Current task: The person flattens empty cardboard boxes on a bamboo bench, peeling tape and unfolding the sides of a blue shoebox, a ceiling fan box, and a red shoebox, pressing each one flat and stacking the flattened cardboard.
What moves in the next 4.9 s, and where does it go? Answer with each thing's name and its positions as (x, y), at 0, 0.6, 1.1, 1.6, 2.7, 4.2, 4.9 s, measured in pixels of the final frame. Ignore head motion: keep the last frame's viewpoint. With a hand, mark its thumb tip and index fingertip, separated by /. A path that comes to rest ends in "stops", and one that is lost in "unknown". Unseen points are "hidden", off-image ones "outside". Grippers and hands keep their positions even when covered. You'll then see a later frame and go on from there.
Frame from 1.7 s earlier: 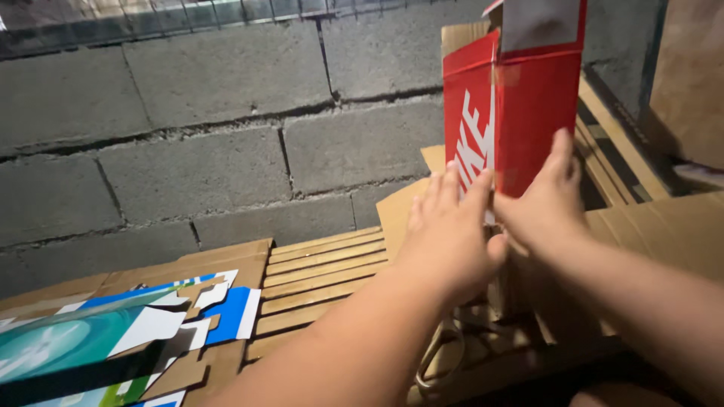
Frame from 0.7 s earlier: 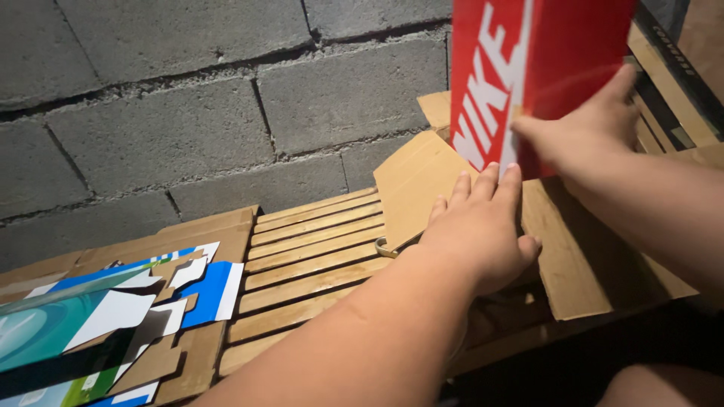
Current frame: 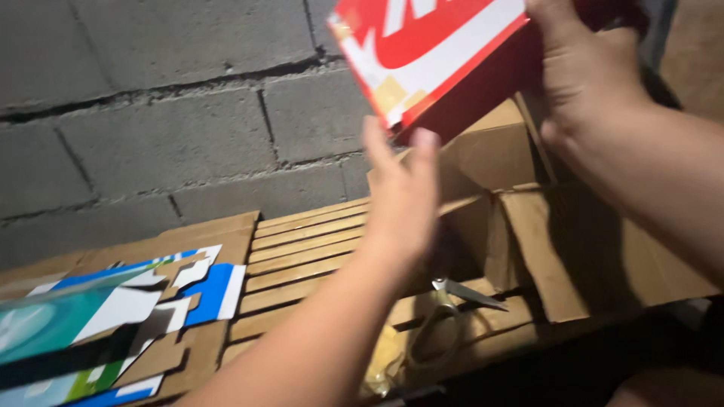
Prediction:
red Nike shoebox: (464, 51) (252, 225) (190, 257) (208, 268) (218, 267) stops
piece of tan tape: (390, 93) (390, 93) (390, 93) (390, 93) (390, 93) (215, 292) (215, 295)
left hand: (422, 141)/(368, 125) (138, 252)/(137, 274) (133, 278)/(71, 324) (157, 273)/(113, 317) (164, 276)/(119, 317) (168, 275)/(113, 322) (163, 275)/(117, 323)
right hand: outside/(541, 12) (307, 192)/(337, 206) (214, 303)/(206, 281) (208, 312)/(205, 285) (213, 315)/(197, 285) (184, 286)/(193, 282) (198, 298)/(210, 292)

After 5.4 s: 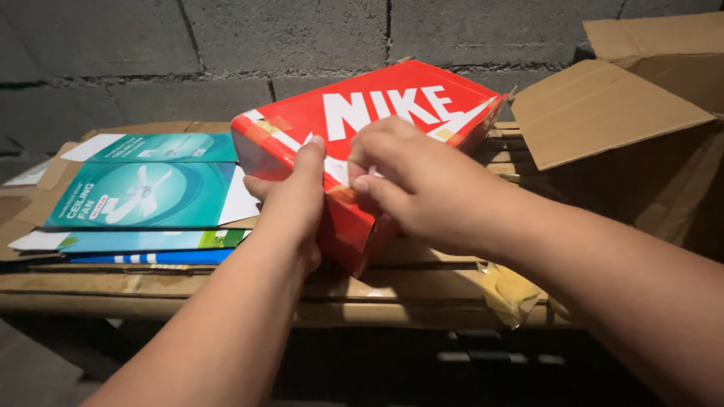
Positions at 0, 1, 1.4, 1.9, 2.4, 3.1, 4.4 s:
red Nike shoebox: (362, 153) (367, 150) (362, 150) (367, 153) (367, 152) (365, 151) (343, 154)
piece of tan tape: (346, 192) (347, 197) (349, 201) (498, 216) (503, 274) (497, 286) hidden
left hand: (314, 138)/(250, 181) (338, 161)/(261, 179) (332, 155)/(262, 171) (324, 156)/(256, 174) (323, 157)/(254, 171) (323, 158)/(252, 174) (314, 160)/(237, 186)
right hand: (360, 188)/(361, 181) (376, 194)/(368, 194) (379, 190)/(379, 193) (515, 217)/(506, 212) (495, 287)/(497, 243) (481, 315)/(499, 270) (287, 144)/(269, 122)

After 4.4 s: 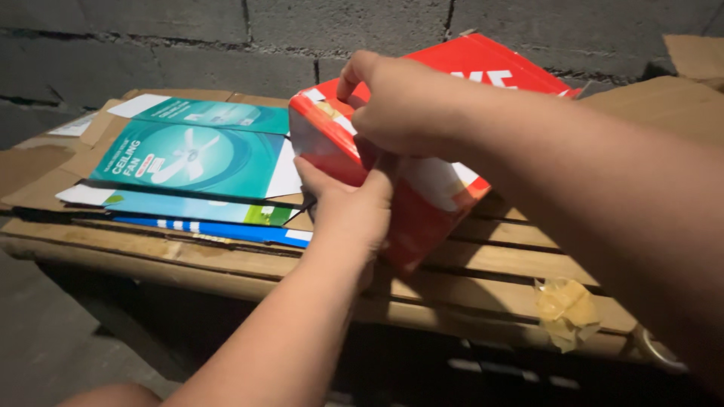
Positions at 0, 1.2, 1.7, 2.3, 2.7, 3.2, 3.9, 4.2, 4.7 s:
right hand: (370, 121)/(349, 94) (366, 137)/(346, 98) (362, 122)/(348, 94) (361, 116)/(346, 97) (372, 115)/(356, 109) (369, 116)/(346, 100) (351, 99)/(350, 94) (356, 95)/(360, 99) (336, 99)/(349, 107)

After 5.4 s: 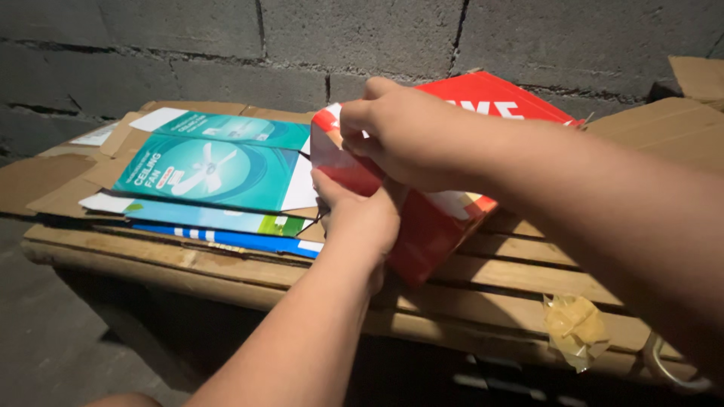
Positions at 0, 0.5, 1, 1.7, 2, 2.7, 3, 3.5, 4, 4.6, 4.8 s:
red Nike shoebox: (436, 164) (435, 160) (445, 160) (452, 164) (453, 162) (434, 124) (411, 95) (398, 146) (397, 143) stops
piece of tan tape: (337, 136) (345, 163) (493, 165) (573, 316) (573, 316) hidden hidden hidden hidden hidden hidden
left hand: (420, 156)/(313, 170) (413, 161)/(310, 164) (417, 163)/(322, 159) (417, 167)/(317, 164) (419, 169)/(321, 162) (368, 116)/(309, 99) (345, 82)/(296, 58) (311, 138)/(282, 136) (305, 152)/(279, 136) stops
right hand: (355, 146)/(354, 141) (362, 173)/(358, 162) (515, 163)/(511, 165) (574, 322)/(584, 310) (563, 319)/(591, 296) (544, 186)/(531, 178) (455, 140)/(448, 131) (392, 189)/(383, 174) (400, 205)/(377, 203) (394, 199)/(377, 199) (394, 198)/(378, 182)

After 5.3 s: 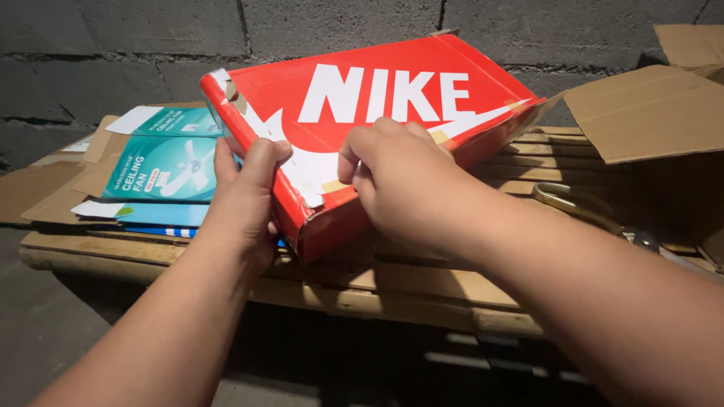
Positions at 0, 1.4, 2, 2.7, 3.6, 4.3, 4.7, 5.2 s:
red Nike shoebox: (368, 133) (369, 131) (366, 134) (368, 134) (388, 141) (386, 130) stops
piece of tan tape: (334, 188) (334, 188) (334, 188) (338, 186) (356, 166) (348, 169) (350, 165) (353, 181)
left hand: (283, 146)/(258, 135) (285, 144)/(256, 130) (282, 147)/(253, 131) (282, 145)/(258, 132) (338, 206)/(322, 142) (332, 185)/(317, 146) stops
right hand: (364, 178)/(355, 178) (354, 176)/(361, 170) (347, 178)/(358, 171) (351, 177)/(349, 182) (367, 154)/(365, 162) (360, 161)/(357, 157) (362, 167)/(361, 164) (371, 184)/(371, 179)

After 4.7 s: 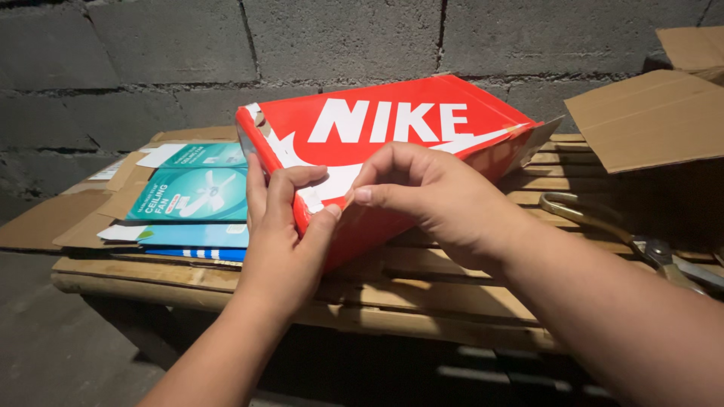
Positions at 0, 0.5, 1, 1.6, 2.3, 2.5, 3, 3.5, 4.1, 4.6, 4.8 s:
red Nike shoebox: (382, 158) (384, 158) (387, 159) (385, 160) (399, 161) (400, 161) (402, 162) (396, 162) (376, 149) (340, 161) (339, 165)
piece of tan tape: (348, 198) (352, 213) (357, 225) (359, 229) (380, 185) (467, 197) (558, 284) (554, 294) hidden hidden hidden
left hand: (334, 212)/(319, 176) (333, 215)/(318, 179) (334, 216)/(318, 181) (333, 215)/(319, 181) (342, 217)/(322, 179) (362, 216)/(329, 182) (414, 220)/(425, 171) (416, 228)/(429, 173) (330, 152)/(327, 151) (342, 217)/(318, 131) (347, 221)/(322, 136)
right hand: (362, 197)/(361, 193) (371, 213)/(370, 207) (379, 226)/(379, 220) (381, 230)/(380, 223) (407, 178)/(406, 168) (472, 188)/(471, 177) (563, 292)/(554, 245) (561, 309)/(543, 252) (528, 230)/(535, 207) (397, 160)/(389, 153) (403, 168)/(393, 165)

